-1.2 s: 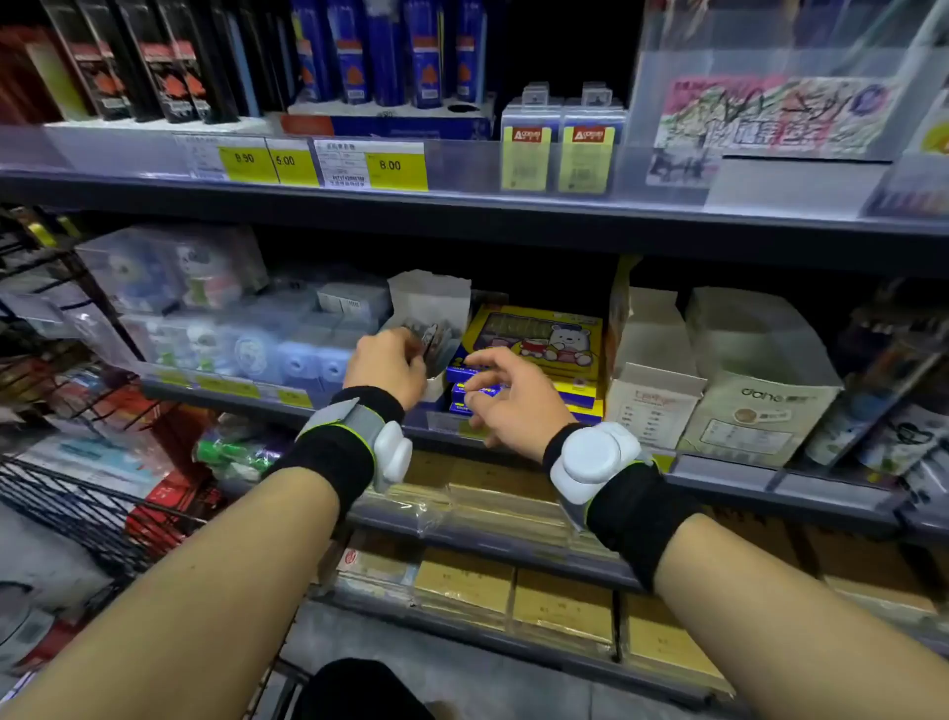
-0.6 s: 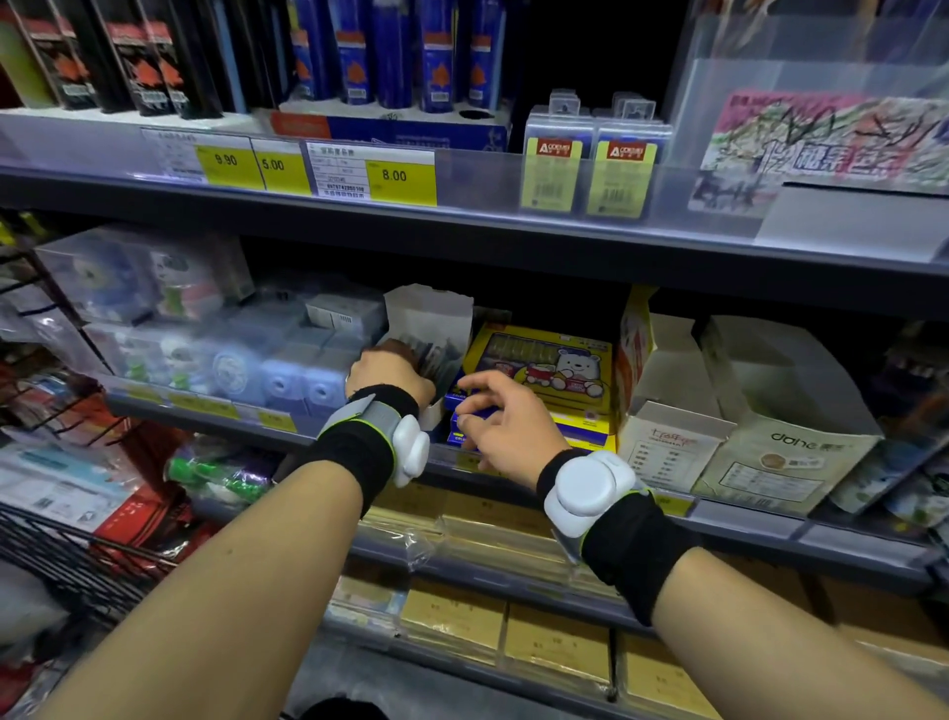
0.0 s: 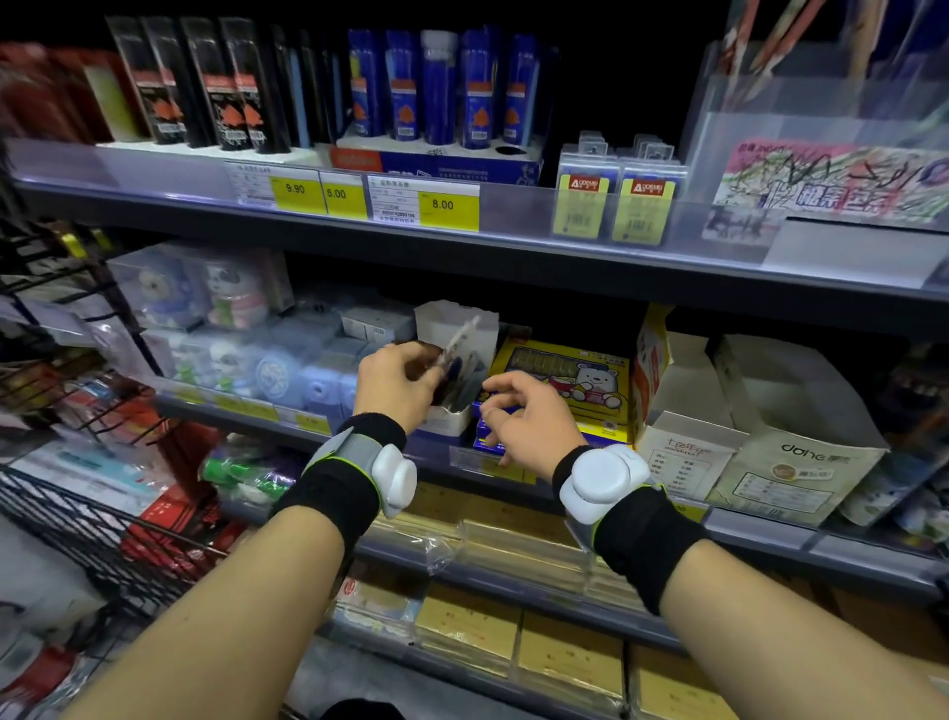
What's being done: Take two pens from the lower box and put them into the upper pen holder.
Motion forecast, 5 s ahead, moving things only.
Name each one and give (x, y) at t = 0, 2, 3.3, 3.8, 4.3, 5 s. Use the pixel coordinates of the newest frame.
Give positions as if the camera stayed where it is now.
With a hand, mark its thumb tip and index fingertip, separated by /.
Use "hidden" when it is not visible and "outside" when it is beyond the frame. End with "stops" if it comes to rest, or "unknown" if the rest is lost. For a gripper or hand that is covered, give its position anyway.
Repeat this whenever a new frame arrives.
white patterned pen: (457, 341) (411, 402) (699, 320) (884, 201) outside (730, 60)
pink and cream pen: hidden hidden (870, 321) outside outside (782, 44)
left hand: (442, 368)/(440, 360) (413, 407)/(410, 396) (748, 380)/(747, 332) outside outside (749, 75)/(747, 43)
right hand: (492, 410)/(481, 387) (468, 376)/(471, 363) (919, 399)/outside outside outside (821, 13)/(819, 9)

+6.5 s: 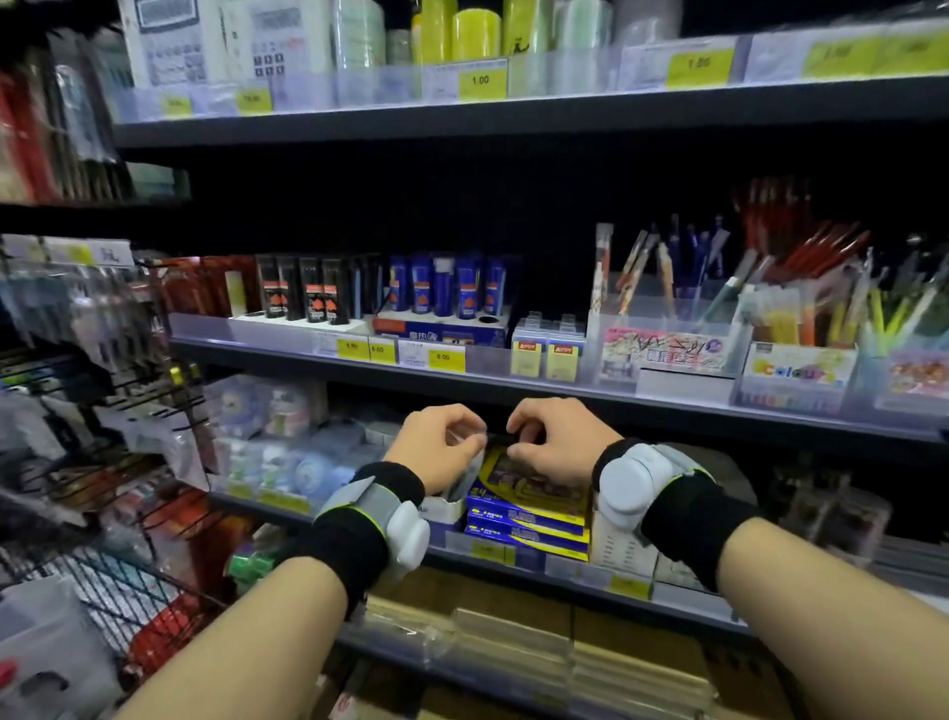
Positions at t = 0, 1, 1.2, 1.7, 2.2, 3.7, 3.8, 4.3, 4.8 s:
dark blue pen: hidden hidden hidden hidden hidden (461, 453) (458, 452) (464, 445) (524, 424)
white translucent pen: hidden hidden hidden hidden hidden (484, 450) (481, 453) (484, 463) (597, 405)
left hand: (481, 438)/(485, 433) (412, 490)/(421, 484) (416, 481)/(421, 481) (431, 489)/(422, 481) (435, 492)/(427, 490) (449, 482)/(444, 475) (450, 483)/(445, 473) (452, 489)/(455, 476) (528, 451)/(533, 435)
right hand: (509, 449)/(507, 432) (461, 480)/(454, 478) (458, 490)/(454, 498) (457, 493)/(455, 502) (457, 492)/(456, 500) (460, 462)/(463, 465) (458, 464)/(459, 465) (473, 472)/(467, 468) (587, 409)/(594, 405)

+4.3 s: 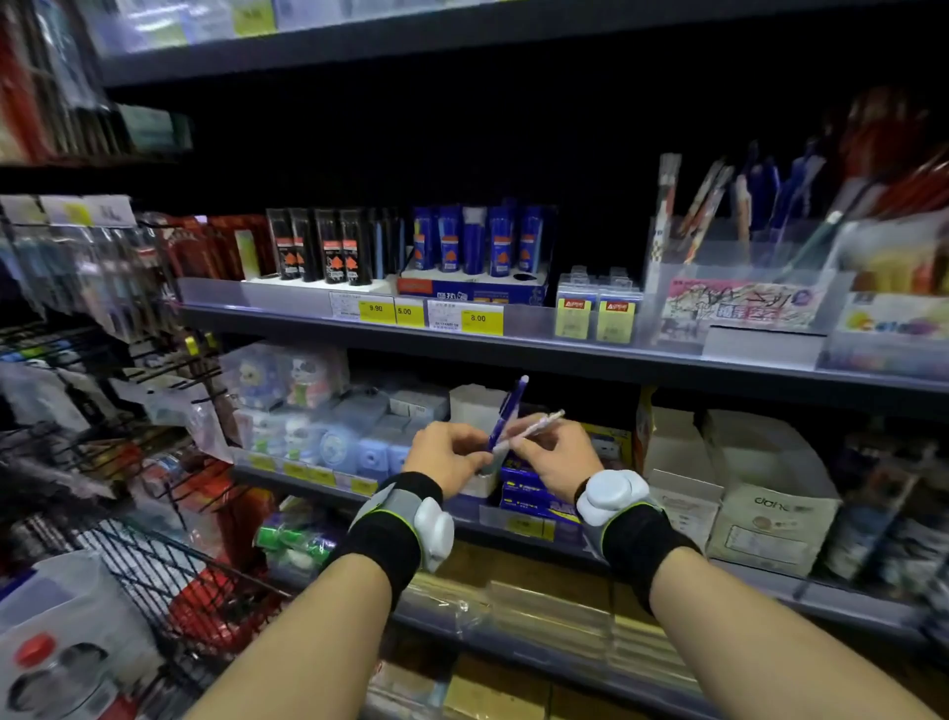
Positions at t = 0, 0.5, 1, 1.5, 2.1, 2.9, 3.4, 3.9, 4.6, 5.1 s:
dark blue pen: (506, 414) (578, 387) (683, 255) (665, 182) (656, 202) (668, 224) (674, 232) stops
white translucent pen: (526, 434) (664, 366) (795, 271) (779, 190) (706, 218) (684, 217) (701, 200) (699, 205) (697, 213) (697, 213)
left hand: (492, 460)/(494, 447) (588, 421)/(594, 403) (701, 282)/(703, 275) (676, 204)/(696, 187) (664, 225)/(669, 228) (660, 247)/(661, 256) (658, 251)/(664, 247) (645, 265)/(652, 260) (481, 441)/(486, 439) (443, 475)/(449, 464)
right hand: (514, 443)/(508, 438) (659, 373)/(666, 368) (810, 257)/(797, 276) (809, 175)/(814, 174) (728, 200)/(736, 180) (695, 213)/(698, 206) (714, 223)/(703, 248) (684, 228)/(682, 247) (548, 434)/(543, 431) (502, 461)/(493, 457)

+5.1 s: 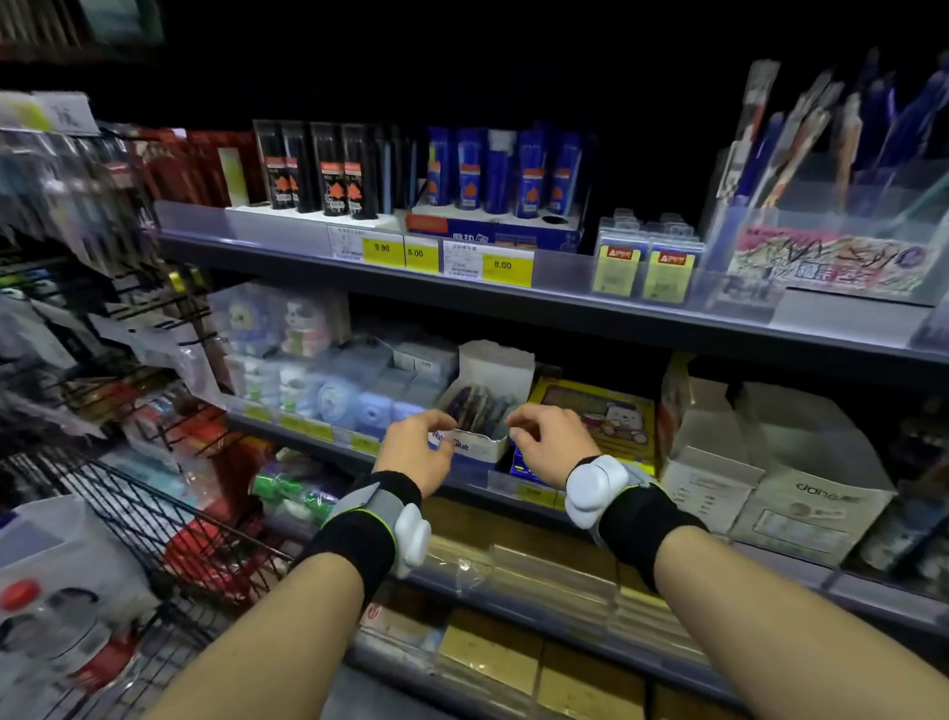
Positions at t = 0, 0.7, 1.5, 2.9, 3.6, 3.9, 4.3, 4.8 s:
clear pen with red band: hidden hidden hidden (575, 424) (679, 321) (736, 227) (808, 90) (756, 111)
white pen with pink band: hidden hidden hidden (563, 466) (700, 376) (801, 300) (944, 130) (848, 132)
left hand: (451, 439)/(457, 428) (471, 422)/(459, 414) (477, 426)/(464, 419) (562, 481)/(561, 484) (701, 349)/(695, 339) (759, 248)/(757, 235) (826, 119)/(841, 101) (775, 129)/(776, 126)
right hand: (516, 428)/(505, 422) (512, 449)/(487, 451) (512, 440)/(486, 436) (567, 435)/(565, 442) (721, 340)/(696, 328) (846, 248)/(861, 242) outside (924, 97)/(896, 105)

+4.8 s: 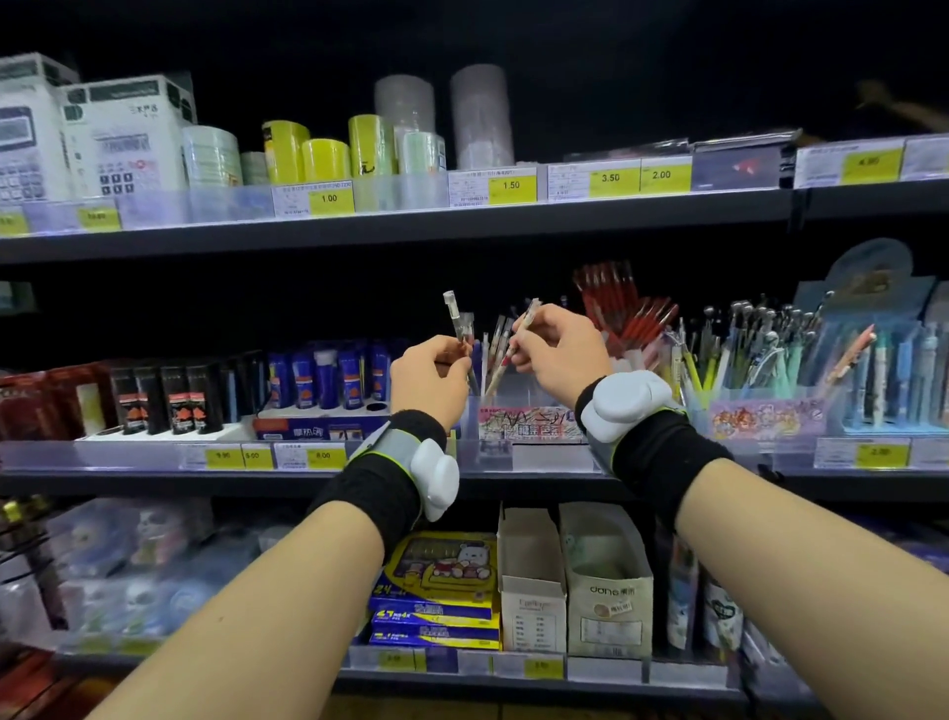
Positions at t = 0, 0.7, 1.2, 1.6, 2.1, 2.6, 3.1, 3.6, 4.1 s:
clear pen with red band: (461, 341) (483, 357) (465, 383) (465, 383) (465, 383) hidden hidden hidden hidden
left hand: (463, 356)/(467, 352) (484, 379)/(479, 392) (461, 391)/(459, 399) (353, 530)/(360, 539) (287, 635)/(301, 623) (335, 590)/(335, 587) (361, 596)/(352, 579) (356, 595)/(339, 594) (344, 594)/(341, 580)
right hand: (528, 337)/(519, 340) (500, 367)/(500, 383) (493, 383)/(499, 394) (399, 536)/(412, 546) (377, 598)/(371, 595) (379, 586)/(362, 583) stops

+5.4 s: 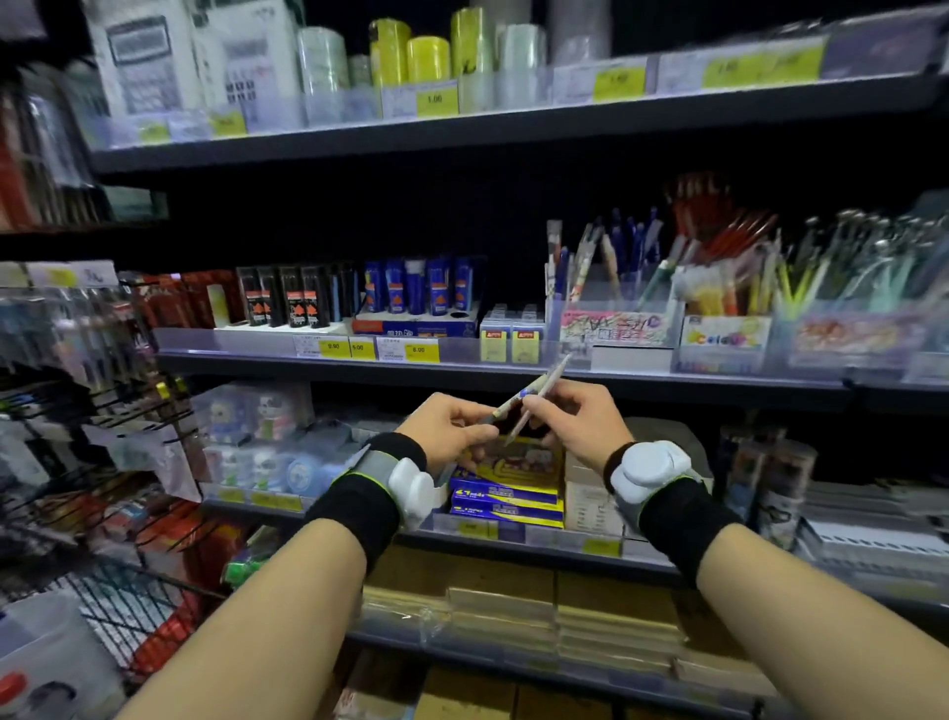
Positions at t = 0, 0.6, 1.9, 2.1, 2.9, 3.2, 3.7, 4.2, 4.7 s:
green patterned pen: (515, 401) (594, 329) (565, 239) (562, 247) (553, 255) (552, 271) (552, 279) stops
slim white pen with blue band: (537, 398) (642, 333) (633, 243) (624, 246) (567, 246) (563, 266) (569, 263) (560, 273) (560, 273)
left hand: (490, 432)/(504, 417) (566, 347)/(557, 344) (568, 242)/(571, 221) (564, 249)/(570, 228) (551, 261)/(550, 244) (551, 283)/(550, 281) (546, 290)/(551, 284) (492, 336)/(498, 333) (390, 473)/(394, 466)
right hand: (527, 398)/(521, 398) (627, 331)/(622, 338) (633, 240)/(631, 240) (624, 240)/(624, 243) (562, 248)/(565, 251) (563, 281)/(572, 288) (559, 263)/(554, 249) (514, 336)/(512, 331) (465, 457)/(461, 455)

